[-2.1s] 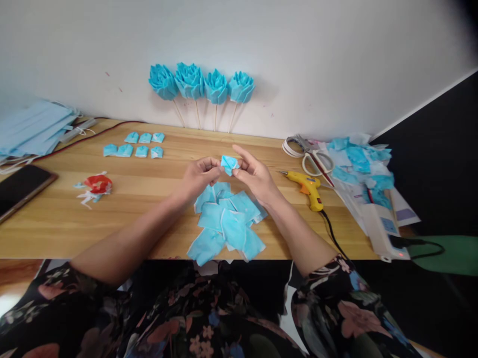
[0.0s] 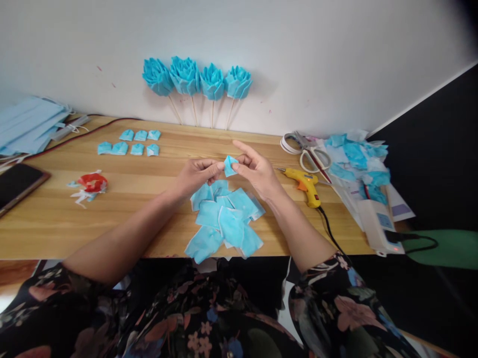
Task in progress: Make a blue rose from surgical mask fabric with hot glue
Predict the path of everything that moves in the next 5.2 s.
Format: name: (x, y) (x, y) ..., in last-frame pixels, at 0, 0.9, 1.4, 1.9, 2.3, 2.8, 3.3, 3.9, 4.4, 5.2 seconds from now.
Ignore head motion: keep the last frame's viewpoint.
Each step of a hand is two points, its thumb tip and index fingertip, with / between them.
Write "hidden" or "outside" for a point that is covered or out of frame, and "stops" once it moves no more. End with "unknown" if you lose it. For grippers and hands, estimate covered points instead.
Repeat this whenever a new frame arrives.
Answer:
folded blue fabric petal: (231, 165) (228, 167) (225, 167) (220, 163) (220, 163) (220, 165) (229, 177) (234, 164) stops
left hand: (229, 166)/(218, 180) (230, 169)/(225, 169) (227, 170)/(221, 175) (220, 162)/(213, 171) (220, 162)/(214, 171) (221, 164)/(214, 172) (228, 176)/(223, 179) (225, 161)/(227, 163) (231, 174)/(225, 176) (233, 174)/(226, 176)
right hand: (231, 165)/(231, 141) (228, 168)/(228, 142) (225, 171)/(226, 142) (236, 155)/(228, 159) (225, 171)/(227, 176) (243, 151)/(231, 160) (228, 168)/(224, 157) (240, 153)/(239, 140) stops

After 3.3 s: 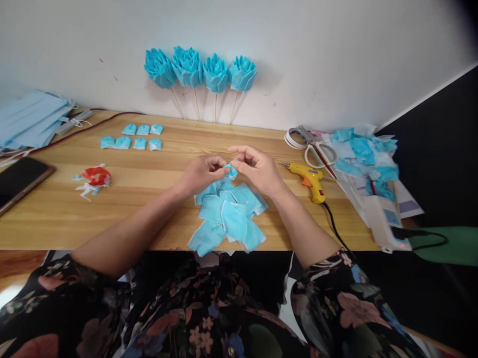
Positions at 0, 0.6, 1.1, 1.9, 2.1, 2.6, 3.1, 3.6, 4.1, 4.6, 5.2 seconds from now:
folded blue fabric petal: (232, 171) (237, 158) (236, 160) (234, 158) (231, 159) (225, 149) (226, 149) (225, 148) (227, 152) (228, 156) (228, 157)
left hand: (231, 170)/(226, 173) (229, 155)/(230, 157) (234, 168)/(228, 170) (236, 168)/(229, 171) (232, 168)/(224, 171) (228, 158)/(221, 165) (228, 158)/(222, 167) (227, 157)/(221, 165) (230, 161)/(227, 163) (233, 166)/(231, 165) (228, 157)/(218, 173)
right hand: (231, 162)/(227, 151) (243, 146)/(243, 133) (241, 148)/(241, 136) (242, 147)/(242, 136) (239, 149)/(239, 138) (241, 148)/(233, 145) (232, 156)/(228, 151) (239, 152)/(232, 144) (235, 159)/(231, 152) (235, 158)/(232, 159) (234, 159)/(231, 160)

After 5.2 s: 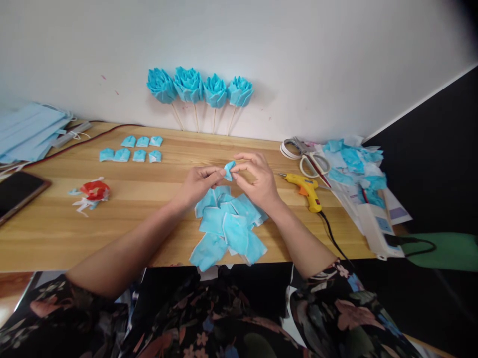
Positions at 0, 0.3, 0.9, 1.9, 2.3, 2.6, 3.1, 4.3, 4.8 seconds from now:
left hand: (229, 171)/(219, 186) (229, 173)/(224, 187) (231, 175)/(232, 177) (227, 173)/(223, 178) (229, 173)/(223, 179) (230, 177)/(223, 181) (228, 175)/(221, 180) (232, 177)/(230, 176) (229, 176)/(222, 181)
right hand: (234, 172)/(232, 173) (236, 171)/(235, 173) (235, 172)/(232, 174) (250, 163)/(239, 155) (234, 169)/(232, 148) (229, 174)/(228, 150) (251, 157)/(238, 144) (234, 171)/(233, 148) (239, 168)/(233, 147)

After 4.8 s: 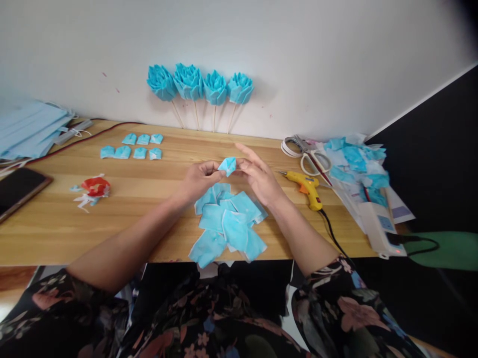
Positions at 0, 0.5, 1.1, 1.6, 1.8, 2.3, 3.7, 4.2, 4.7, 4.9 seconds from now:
left hand: (228, 173)/(222, 178) (230, 174)/(225, 179) (228, 168)/(225, 172) (228, 167)/(222, 172) (226, 166)/(217, 172) (224, 173)/(221, 176) (230, 173)/(227, 174) (228, 172)/(222, 176) (231, 173)/(231, 173) (231, 171)/(229, 172)
right hand: (239, 165)/(233, 144) (234, 170)/(232, 145) (231, 173)/(231, 145) (230, 174)/(228, 145) (229, 174)/(228, 144) (229, 176)/(228, 145) (230, 173)/(230, 144) (238, 161)/(234, 145) stops

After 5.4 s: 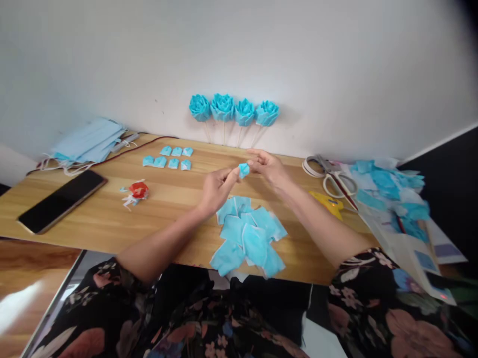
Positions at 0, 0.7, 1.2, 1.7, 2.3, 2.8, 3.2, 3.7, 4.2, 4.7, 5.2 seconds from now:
folded blue fabric petal: (243, 170) (201, 154) stops
flat blue mask fabric square: (255, 245) (255, 245) (255, 245) (255, 245) (255, 245) (255, 245) (255, 245) (261, 234) (254, 200) (248, 186) (247, 192)
left hand: (241, 169)/(239, 186) (240, 172)/(242, 189) (232, 162)/(236, 183) (235, 164)/(237, 186) (235, 162)/(236, 185) (239, 167)/(237, 188) (239, 171)/(239, 189) (260, 203)/(265, 203) unknown
right hand: (245, 162)/(244, 153) (206, 145)/(201, 143) (230, 148)/(229, 154) (264, 178)/(264, 188) (286, 181)/(285, 204) (246, 329)/(234, 319) (265, 246)/(263, 229) (261, 224)/(265, 225) (257, 189)/(258, 180) (271, 173)/(253, 180) (256, 183)/(254, 190)

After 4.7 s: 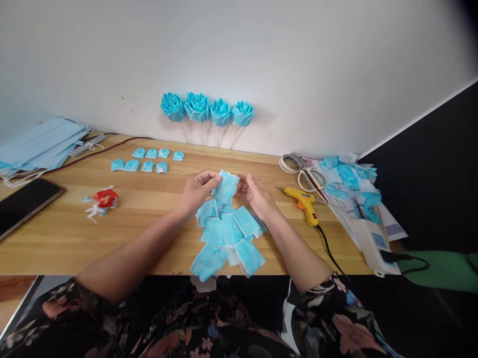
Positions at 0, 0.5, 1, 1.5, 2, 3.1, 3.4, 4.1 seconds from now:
flat blue mask fabric square: (226, 187) (225, 193) (224, 190) (226, 190) (227, 191) (228, 199) (229, 200) (230, 192)
left hand: (225, 177)/(221, 183) (225, 175)/(222, 183) (225, 177)/(218, 185) (223, 176)/(219, 178) (219, 174)/(219, 173) (225, 185)/(224, 190) (225, 186)/(222, 193) (225, 180)/(222, 182)
right hand: (248, 173)/(232, 180) (234, 183)/(233, 191) (240, 178)/(230, 181) (231, 186)/(237, 196) (233, 187)/(238, 196) (231, 191)/(236, 199) (231, 193)/(238, 201) (233, 187)/(237, 195)

